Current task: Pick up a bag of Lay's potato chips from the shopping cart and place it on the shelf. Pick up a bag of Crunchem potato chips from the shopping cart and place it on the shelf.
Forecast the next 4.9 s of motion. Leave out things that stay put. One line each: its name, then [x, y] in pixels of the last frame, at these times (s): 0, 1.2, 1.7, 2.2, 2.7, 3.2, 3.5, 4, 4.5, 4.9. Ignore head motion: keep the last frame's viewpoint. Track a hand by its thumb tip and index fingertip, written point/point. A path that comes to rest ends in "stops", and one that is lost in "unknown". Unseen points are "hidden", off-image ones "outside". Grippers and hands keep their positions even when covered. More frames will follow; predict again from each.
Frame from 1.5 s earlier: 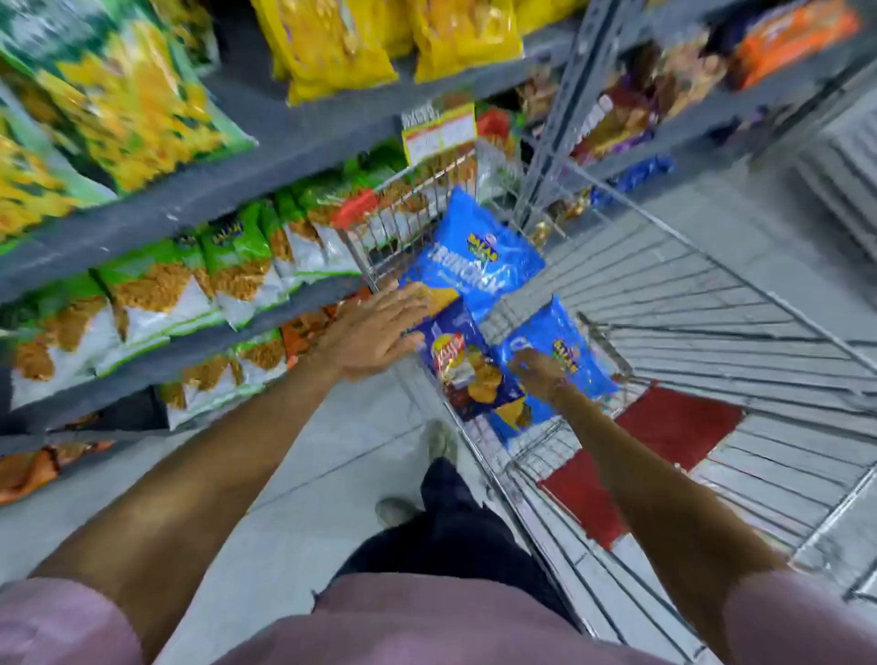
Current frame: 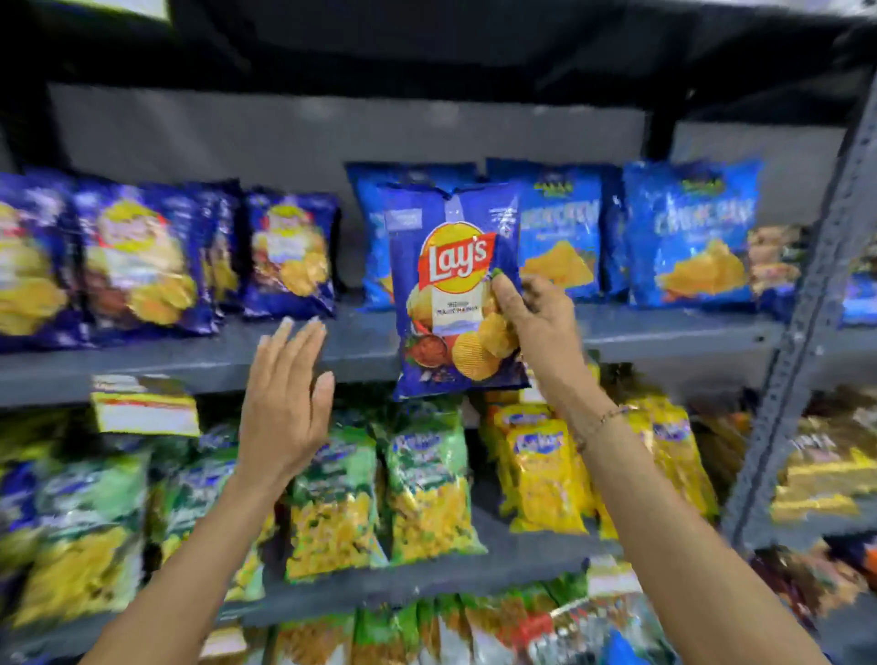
dark blue Lay's chip bag: [456, 291] [297, 254] stops
blue Crunchem chip bag: outside outside outside outside outside [716, 483] [614, 326] [470, 228] [452, 238] [451, 236]
left hand: [327, 367]/[321, 330] [325, 398]/[339, 390] outside outside outside/[636, 662] [641, 479]/[631, 448] [559, 316]/[542, 294] [434, 210]/[418, 201] [409, 243]/[381, 234] [530, 358]/[530, 359]
right hand: [495, 281]/[494, 296] [414, 389]/[412, 378] outside outside outside [773, 508]/[760, 501] [690, 322]/[673, 322] [521, 208]/[531, 226] [504, 238]/[514, 239] [561, 377]/[559, 369]

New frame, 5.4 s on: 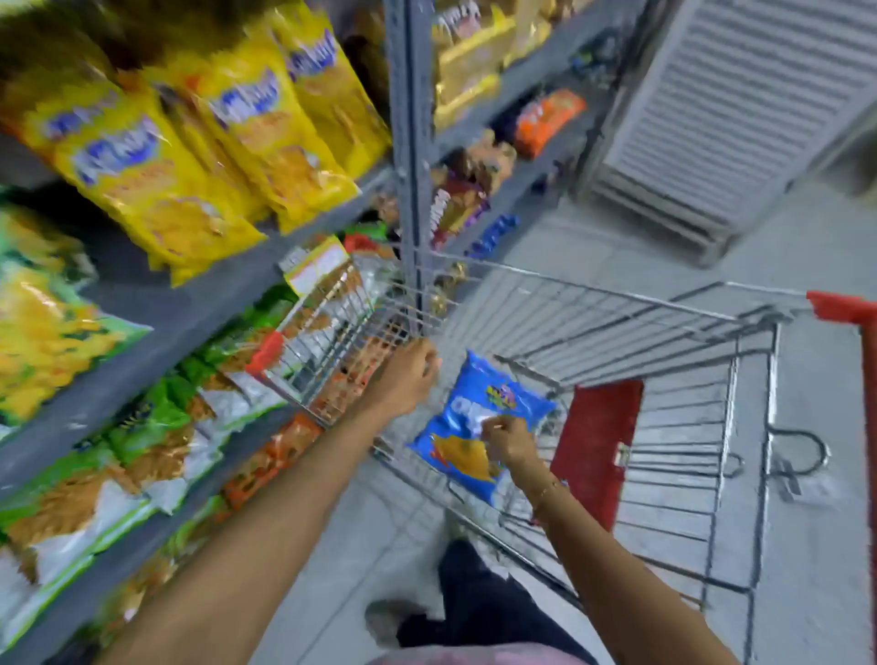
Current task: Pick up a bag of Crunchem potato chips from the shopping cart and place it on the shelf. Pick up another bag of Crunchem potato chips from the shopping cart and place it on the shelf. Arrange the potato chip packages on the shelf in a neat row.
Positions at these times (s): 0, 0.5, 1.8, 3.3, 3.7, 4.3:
blue Crunchem chip bag: [478, 421] [475, 366] hidden outside stops
right hand: [477, 432]/[482, 437] [495, 406]/[514, 402] outside unknown

